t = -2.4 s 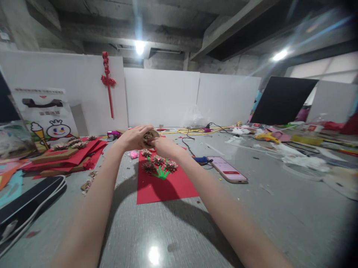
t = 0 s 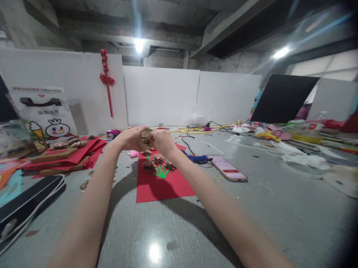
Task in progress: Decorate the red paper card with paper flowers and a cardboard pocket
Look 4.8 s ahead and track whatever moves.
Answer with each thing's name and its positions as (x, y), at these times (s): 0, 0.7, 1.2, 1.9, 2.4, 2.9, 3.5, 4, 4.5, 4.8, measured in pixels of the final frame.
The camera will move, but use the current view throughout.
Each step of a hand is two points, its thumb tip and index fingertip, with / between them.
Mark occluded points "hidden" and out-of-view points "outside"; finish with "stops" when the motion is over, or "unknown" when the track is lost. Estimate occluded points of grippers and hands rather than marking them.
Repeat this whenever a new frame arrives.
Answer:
spool of jute twine: (147, 139) (146, 142) (144, 145) (122, 149) (122, 155) stops
left hand: (146, 148)/(150, 131) (146, 153)/(149, 138) (142, 154)/(146, 139) (127, 151)/(117, 138) (150, 143)/(150, 137) (150, 142)/(152, 147) (148, 145)/(151, 148) (143, 144)/(142, 149) unknown
right hand: (152, 138)/(150, 140) (152, 137)/(148, 138) (151, 138)/(148, 139) (155, 137)/(152, 137) (156, 139)/(156, 141) (158, 142)/(155, 146) (158, 145)/(155, 148) stops

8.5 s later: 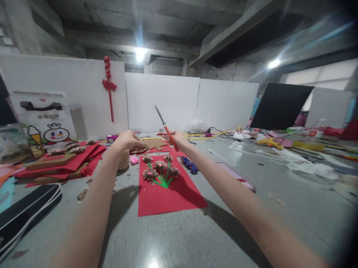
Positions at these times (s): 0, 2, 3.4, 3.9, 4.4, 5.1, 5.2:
short piece of twine: hidden hidden (138, 156) (139, 159) (138, 155) (151, 163) (152, 164)
left hand: (143, 146)/(140, 150) (138, 145)/(135, 146) (139, 155)/(138, 153) (140, 159)/(139, 159) (138, 157)/(139, 156) (151, 163)/(153, 165) (152, 165)/(153, 167)

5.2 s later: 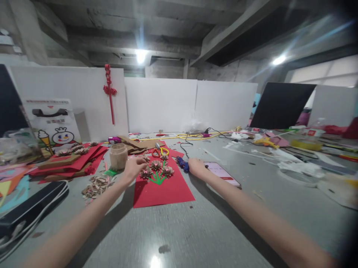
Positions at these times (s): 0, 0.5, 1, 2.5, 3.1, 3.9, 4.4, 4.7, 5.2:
blue hot glue gun: (183, 165) (186, 164) (185, 152) (176, 169) (176, 169) (176, 170) (176, 169) (176, 169) (189, 155)
short piece of twine: (147, 164) (144, 176) (148, 174) (151, 180) stops
left hand: (147, 164)/(148, 166) (145, 174)/(145, 178) (149, 173)/(149, 177) (149, 177)/(149, 184) stops
right hand: (191, 164)/(189, 165) (194, 163)/(193, 159) (189, 159)/(188, 155) (173, 178)/(174, 168) (176, 180)/(173, 169) (177, 180)/(175, 168) (177, 179)/(176, 170) (177, 180)/(175, 169) (187, 162)/(188, 160)

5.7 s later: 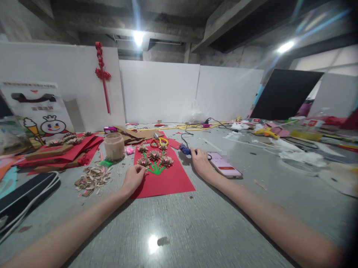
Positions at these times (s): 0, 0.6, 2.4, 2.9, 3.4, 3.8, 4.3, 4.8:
blue hot glue gun: (186, 150) (186, 156) (190, 157) stops
left hand: (145, 168)/(146, 175) (145, 169)/(146, 175) (165, 162)/(164, 161) unknown
right hand: (196, 156)/(191, 149) (195, 158)/(192, 156) (173, 168)/(169, 162) (173, 168)/(170, 162) (174, 169)/(169, 162) (167, 167)/(159, 163) (162, 175)/(156, 172) (161, 176)/(153, 170)

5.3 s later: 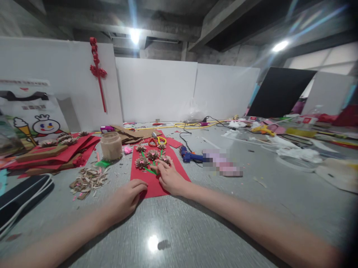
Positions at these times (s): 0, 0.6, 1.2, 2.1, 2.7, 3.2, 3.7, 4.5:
left hand: (140, 191)/(150, 192) (139, 192)/(149, 192) (137, 188)/(139, 185) (145, 189)/(138, 171) (145, 192)/(146, 171) (145, 188)/(133, 180) (126, 193)/(131, 192) (131, 194)/(135, 194)
right hand: (160, 176)/(152, 170) (159, 176)/(152, 171) (159, 173)/(153, 168) (158, 175)/(158, 178) (158, 175)/(158, 178) (158, 175)/(157, 177) (158, 175)/(158, 178) (157, 177)/(153, 173)

